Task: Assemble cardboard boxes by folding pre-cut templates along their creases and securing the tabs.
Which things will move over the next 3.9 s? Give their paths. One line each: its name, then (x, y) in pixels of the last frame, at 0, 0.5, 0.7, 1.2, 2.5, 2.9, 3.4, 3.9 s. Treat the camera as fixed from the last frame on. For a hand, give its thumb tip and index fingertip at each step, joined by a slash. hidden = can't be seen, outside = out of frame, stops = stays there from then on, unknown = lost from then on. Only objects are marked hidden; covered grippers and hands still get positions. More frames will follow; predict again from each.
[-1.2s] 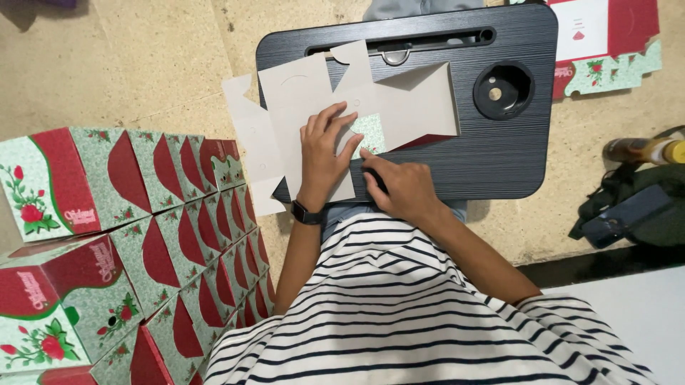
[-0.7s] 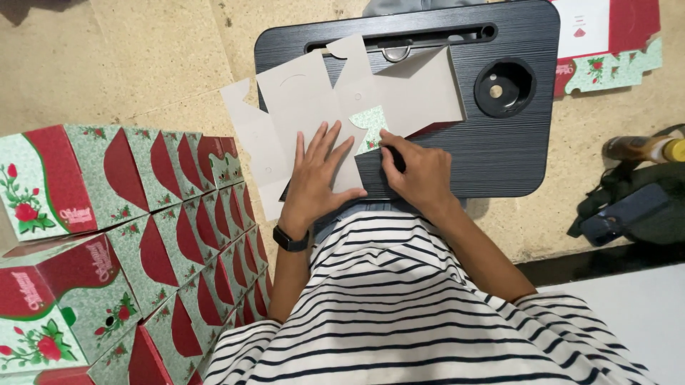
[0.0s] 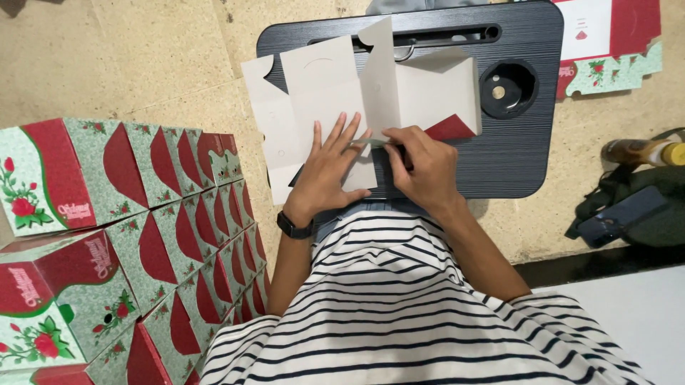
red and green floral cardboard box template: (362, 105) (379, 99) stops
left hand: (370, 197)/(373, 130) (389, 191)/(395, 133) (388, 184)/(392, 135) (381, 149)/(378, 145) (369, 131)/(361, 112) (379, 151)/(363, 112) (408, 165)/(389, 106) (409, 162)/(391, 104)
right hand: (388, 143)/(385, 131) (422, 124)/(423, 112) (401, 132)/(397, 126) (390, 141)/(390, 131) (378, 137)/(391, 130) (376, 138)/(387, 120) (393, 120)/(395, 105) (396, 121)/(395, 108)

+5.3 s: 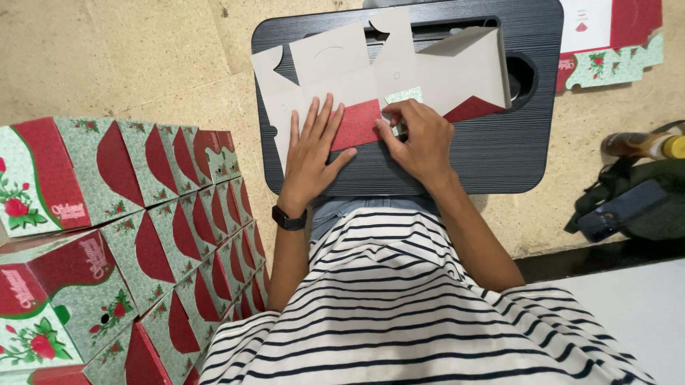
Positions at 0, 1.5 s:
red and green floral cardboard box template: (375, 90) (396, 95)
left hand: (359, 150)/(344, 104) (326, 159)/(332, 130)
right hand: (378, 120)/(385, 114) (402, 114)/(410, 115)

